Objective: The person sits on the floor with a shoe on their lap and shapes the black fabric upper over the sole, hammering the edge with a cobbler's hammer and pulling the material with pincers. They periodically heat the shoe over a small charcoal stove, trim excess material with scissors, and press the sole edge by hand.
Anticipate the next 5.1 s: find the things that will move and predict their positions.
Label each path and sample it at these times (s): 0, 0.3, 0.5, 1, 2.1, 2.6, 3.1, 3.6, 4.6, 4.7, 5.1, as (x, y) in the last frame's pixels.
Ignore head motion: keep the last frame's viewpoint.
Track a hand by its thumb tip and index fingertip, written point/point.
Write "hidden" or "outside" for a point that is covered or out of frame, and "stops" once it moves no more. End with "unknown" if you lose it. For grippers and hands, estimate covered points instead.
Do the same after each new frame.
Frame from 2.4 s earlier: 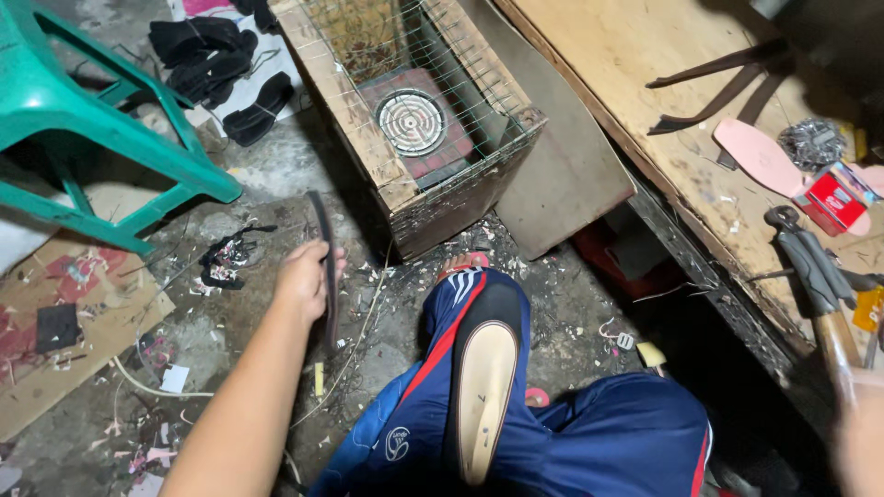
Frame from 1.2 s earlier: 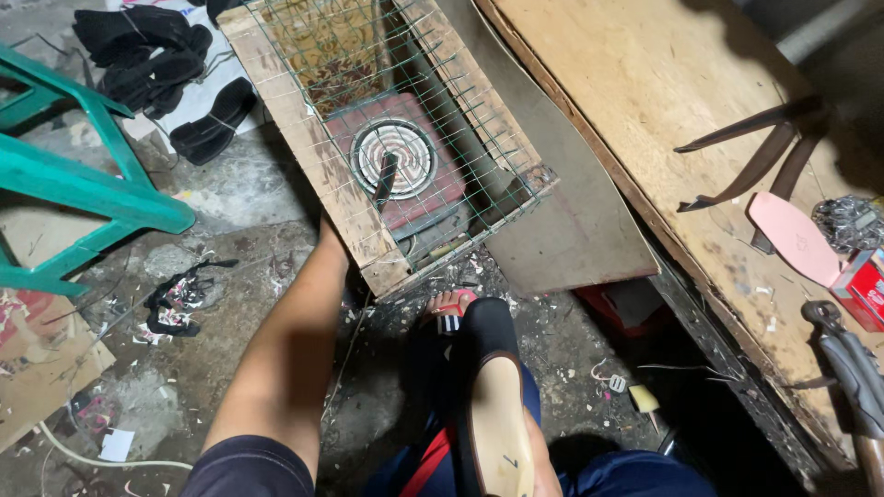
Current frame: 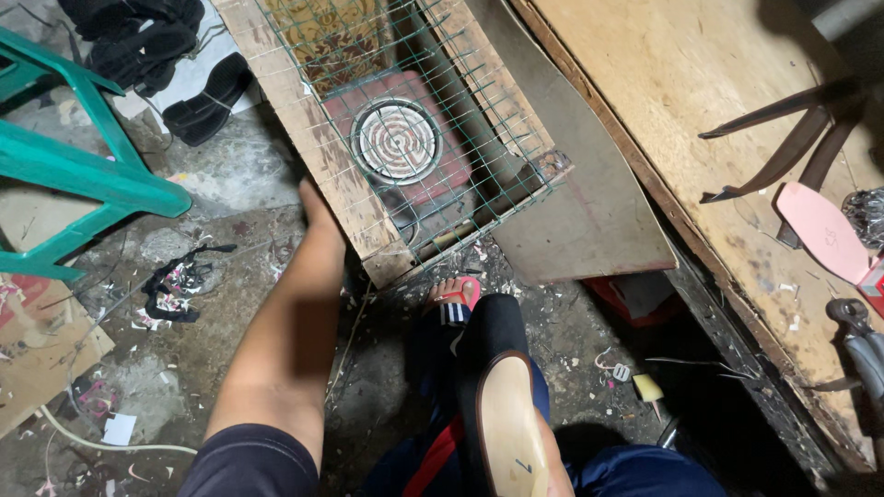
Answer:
black shoe on a wooden last: (503, 400) (502, 401) (501, 400) (503, 400) (502, 399) outside outside outside outside outside outside
black strap with brown edges: (362, 160) (357, 156) (355, 152) (353, 148) (199, 302) (477, 435) (485, 495) outside (483, 478) outside outside
left hand: (313, 147)/(341, 141) (319, 149)/(327, 148) (321, 151)/(329, 150) (317, 149)/(331, 147) (117, 386)/(184, 380) (417, 437)/(470, 414) outside/(512, 493) (476, 487)/outside (426, 479)/(439, 477) (436, 492)/(450, 484) outside
right hand: (502, 467)/(511, 383) (502, 471)/(511, 384) (502, 475)/(510, 386) (504, 479)/(511, 387) (510, 478)/(507, 395) outside/(493, 481) outside outside outside outside outside

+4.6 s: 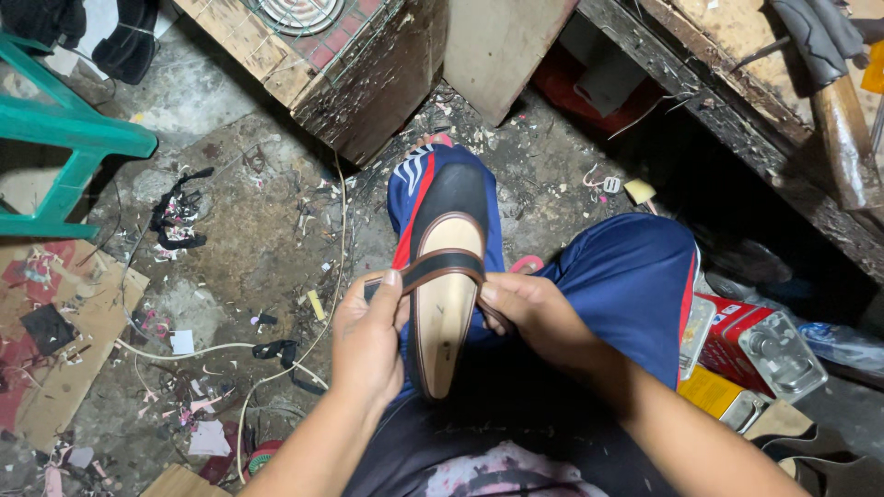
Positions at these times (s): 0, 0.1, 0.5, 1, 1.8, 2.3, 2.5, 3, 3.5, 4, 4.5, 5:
black shoe on a wooden last: (447, 276) (459, 268) (503, 287) (512, 289) (524, 300) (538, 282) (561, 226) (541, 248) (532, 249) stops
black strap with brown edges: (445, 264) (454, 277) (493, 307) (498, 307) (504, 321) (519, 295) (525, 267) (530, 220) (522, 226) stops
left hand: (391, 272)/(405, 271) (397, 275)/(411, 270) (430, 281)/(445, 283) (445, 270)/(464, 284) (458, 284)/(499, 289) (463, 277)/(511, 270) (511, 277)/(479, 189) (530, 280)/(519, 200) (533, 279)/(524, 213) (535, 280)/(525, 216) (533, 281)/(517, 227) (528, 279)/(518, 237)
right hand: (485, 289)/(478, 312) (497, 290)/(477, 300) (543, 319)/(523, 325) (543, 319)/(531, 310) (534, 321)/(521, 285) (546, 305)/(532, 276) (532, 324)/(525, 266) (557, 232)/(555, 207) (551, 229)/(537, 218) (551, 235)/(536, 223) (550, 239)/(535, 226) (542, 251)/(532, 241)

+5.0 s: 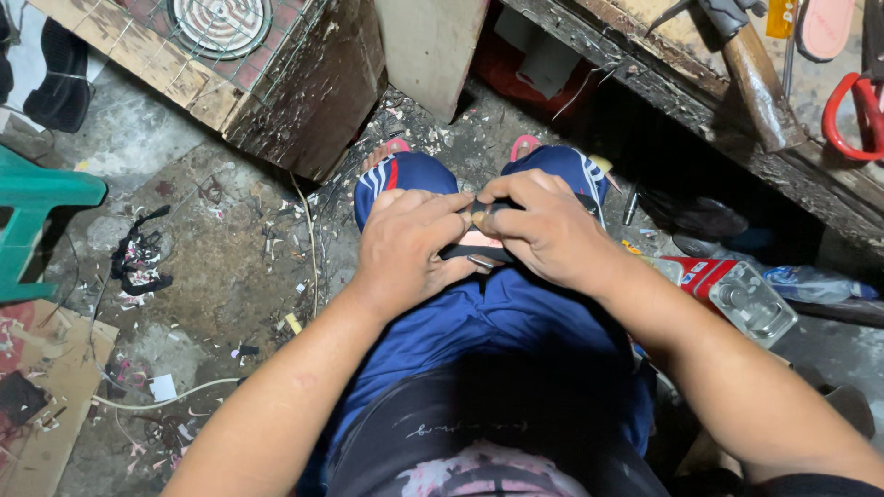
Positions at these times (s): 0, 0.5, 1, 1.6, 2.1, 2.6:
left hand: (485, 266)/(468, 225) (473, 281)/(467, 267) (471, 259)/(463, 245) (472, 260)/(462, 244) (474, 261)/(464, 217) (467, 246)/(463, 230)
right hand: (497, 236)/(485, 228) (496, 236)/(482, 231) (501, 235)/(487, 226) (506, 236)/(487, 221) (492, 264)/(486, 223) (486, 254)/(483, 239)

